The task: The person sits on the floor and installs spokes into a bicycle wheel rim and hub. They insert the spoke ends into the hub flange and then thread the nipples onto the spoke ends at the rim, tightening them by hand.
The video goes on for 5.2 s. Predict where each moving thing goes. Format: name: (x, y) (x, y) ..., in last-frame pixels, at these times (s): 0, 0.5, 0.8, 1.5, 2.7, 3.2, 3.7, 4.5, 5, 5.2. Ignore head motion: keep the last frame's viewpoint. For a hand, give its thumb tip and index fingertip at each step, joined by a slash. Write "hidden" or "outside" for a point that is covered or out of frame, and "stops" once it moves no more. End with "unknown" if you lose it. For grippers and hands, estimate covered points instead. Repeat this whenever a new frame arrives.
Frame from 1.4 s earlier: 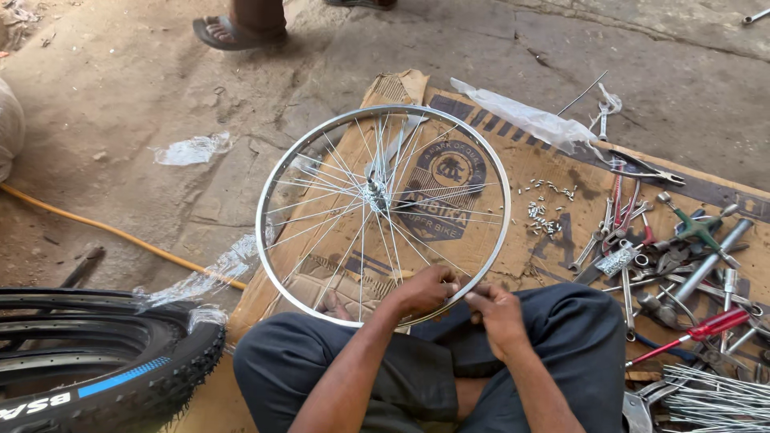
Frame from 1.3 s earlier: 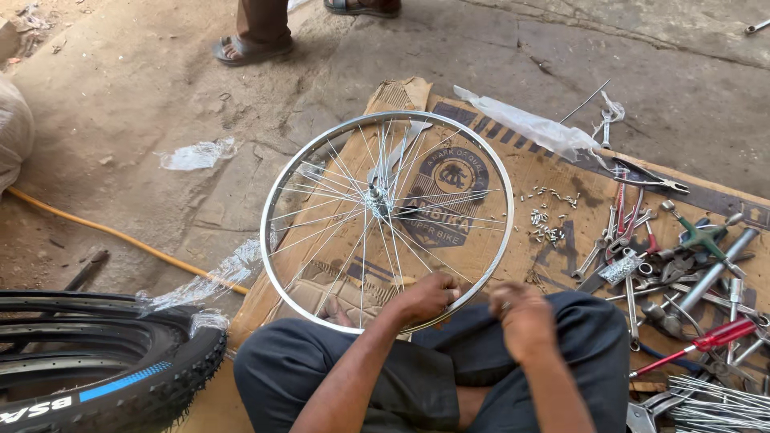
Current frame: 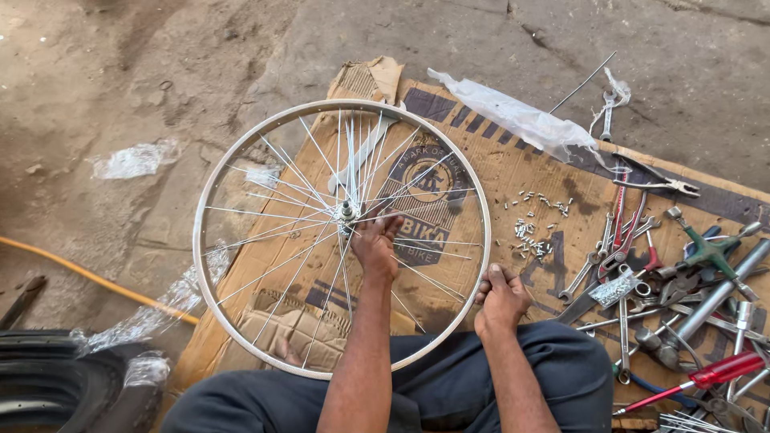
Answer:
silver spoked bicycle wheel: (345, 226) (336, 222) (329, 221) stops
left hand: (380, 218)/(374, 202) (375, 221)/(367, 202) (373, 217)/(361, 199) (353, 253)/(368, 253) (424, 307)/(423, 309) (422, 304)/(418, 309) (423, 303)/(420, 311) (424, 300)/(421, 305) (426, 303)/(422, 307) (427, 314)/(409, 307)
right hand: (495, 265)/(494, 268) (496, 264)/(496, 265) (482, 267)/(482, 267) (477, 265)/(477, 265) (431, 336)/(438, 331) (428, 336)/(430, 332) (432, 333)/(434, 331) (431, 332)/(436, 330) (429, 331)/(430, 326) (431, 328)/(434, 321)

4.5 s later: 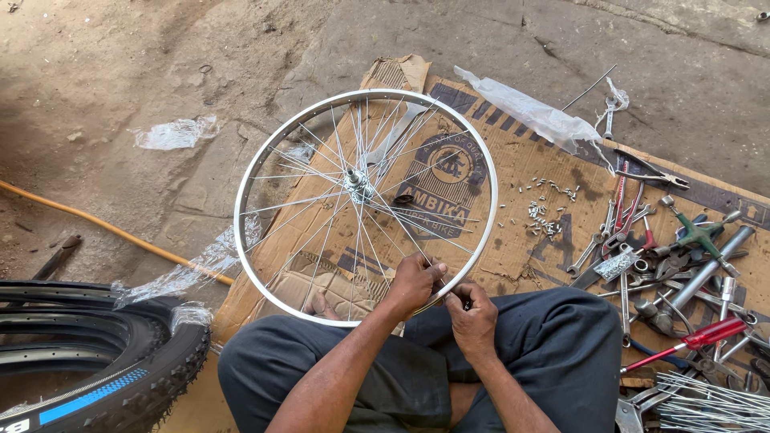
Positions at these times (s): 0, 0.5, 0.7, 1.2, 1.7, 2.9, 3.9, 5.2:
left hand: (444, 264)/(440, 270) (446, 267)/(442, 270) (447, 277)/(430, 271) (448, 275)/(443, 277) (450, 276)/(439, 281) (448, 287)/(436, 291) (432, 295)/(421, 298) (447, 276)/(440, 271)
right hand: (449, 294)/(453, 293) (448, 293)/(448, 289) (448, 292)/(450, 287) (448, 294)/(449, 289) (452, 292)/(451, 289) (492, 276)/(487, 271) (489, 265)/(489, 261) (455, 297)/(458, 293)

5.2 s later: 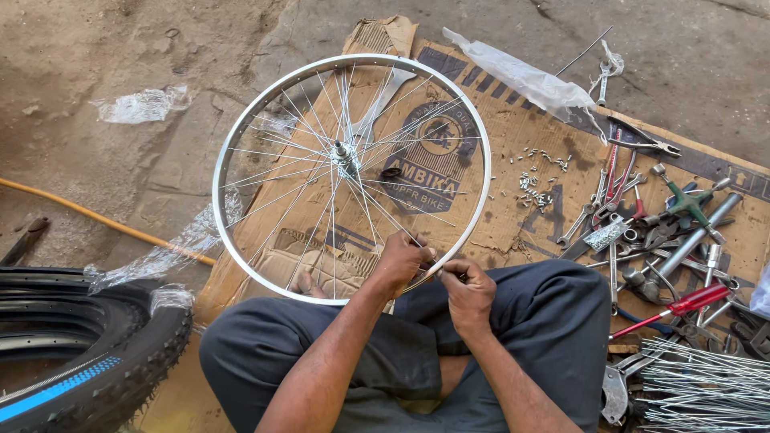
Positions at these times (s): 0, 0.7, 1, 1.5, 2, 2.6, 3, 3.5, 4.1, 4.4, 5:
left hand: (434, 249)/(427, 244) (435, 248)/(429, 243) (436, 247)/(429, 243) (435, 251)/(420, 245) (438, 249)/(428, 255) (442, 251)/(434, 258) (442, 251)/(431, 259) (439, 256)/(433, 260) (438, 262)/(432, 264) (440, 263)/(433, 264) (402, 226)/(389, 221)
right hand: (442, 270)/(445, 266) (445, 270)/(449, 266) (445, 272)/(452, 267) (442, 267)/(446, 262) (446, 264)/(446, 259) (447, 263)/(447, 261) (446, 265)/(445, 262) (500, 228)/(494, 219) (470, 214)/(470, 217) (468, 213)/(467, 213) (423, 233)/(421, 232)

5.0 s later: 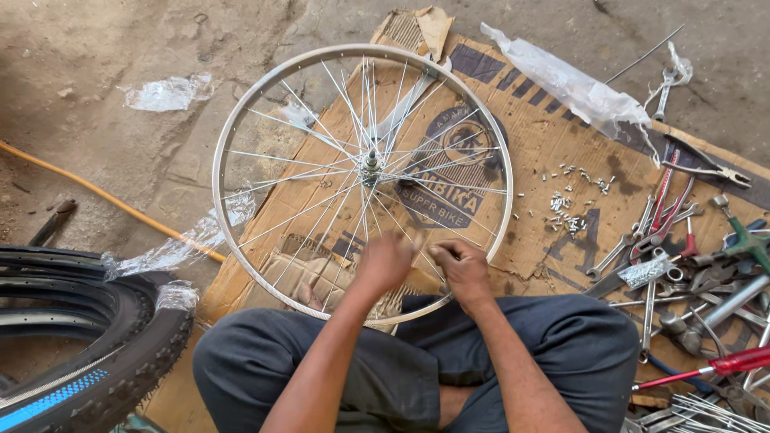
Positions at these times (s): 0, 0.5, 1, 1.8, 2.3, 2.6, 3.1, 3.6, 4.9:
silver spoked bicycle wheel: (368, 176) (357, 157) (349, 150) (354, 149) (355, 156) (347, 158) (346, 160) (355, 167) (357, 170)
left hand: (414, 241)/(401, 234) (392, 135)/(387, 136) (394, 160)/(385, 137) (369, 198)/(383, 215) (411, 259)/(410, 265) (432, 249)/(430, 249) (439, 253)/(432, 249) (450, 263)/(442, 258) (449, 256)/(441, 253)
right hand: (436, 251)/(434, 250) (436, 250)/(440, 248) (439, 252)/(442, 250) (474, 238)/(472, 243) (477, 242)/(475, 240) (442, 287)/(439, 276) (444, 274)/(449, 274) (454, 290)/(460, 286) (456, 277)/(469, 273)

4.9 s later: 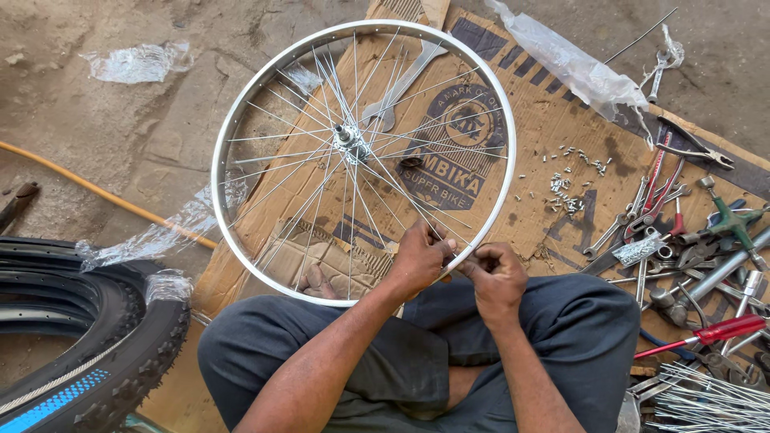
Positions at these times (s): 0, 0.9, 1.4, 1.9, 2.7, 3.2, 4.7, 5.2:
left hand: (454, 240)/(445, 237) (458, 246)/(451, 250) (462, 245)/(448, 254) (459, 249)/(449, 252) (448, 238)/(442, 245) (449, 261)/(441, 265) (456, 249)/(449, 241) (456, 251)/(445, 254)
right hand: (459, 261)/(473, 256) (462, 263)/(463, 255) (460, 266)/(462, 258) (486, 253)/(484, 247) (523, 231)/(525, 229) (506, 231)/(507, 228) (461, 268)/(464, 261) (457, 265)/(459, 259)

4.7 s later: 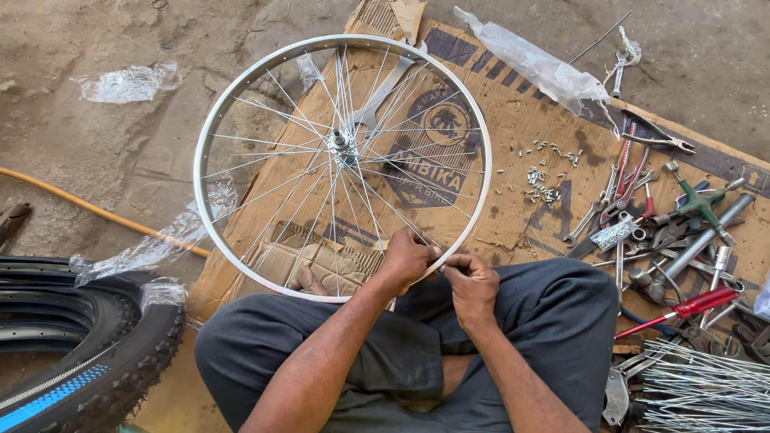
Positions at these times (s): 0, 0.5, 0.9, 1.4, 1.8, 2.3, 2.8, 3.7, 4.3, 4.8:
left hand: (437, 249)/(430, 242) (437, 251)/(427, 254) (443, 244)/(435, 250) (444, 243)/(433, 250) (443, 249)/(437, 254) (443, 247)/(431, 252) (443, 249)/(432, 257) (444, 252)/(433, 264) (430, 270)/(426, 264) (464, 296)/(454, 287)
right hand: (443, 267)/(446, 260) (439, 265)/(441, 258) (443, 264)/(444, 255) (449, 258)/(447, 255) (451, 259)/(449, 257) (449, 261)/(447, 259) (447, 261)/(446, 260) (527, 184)/(529, 184) (370, 193)/(363, 181) (360, 157)/(344, 142)

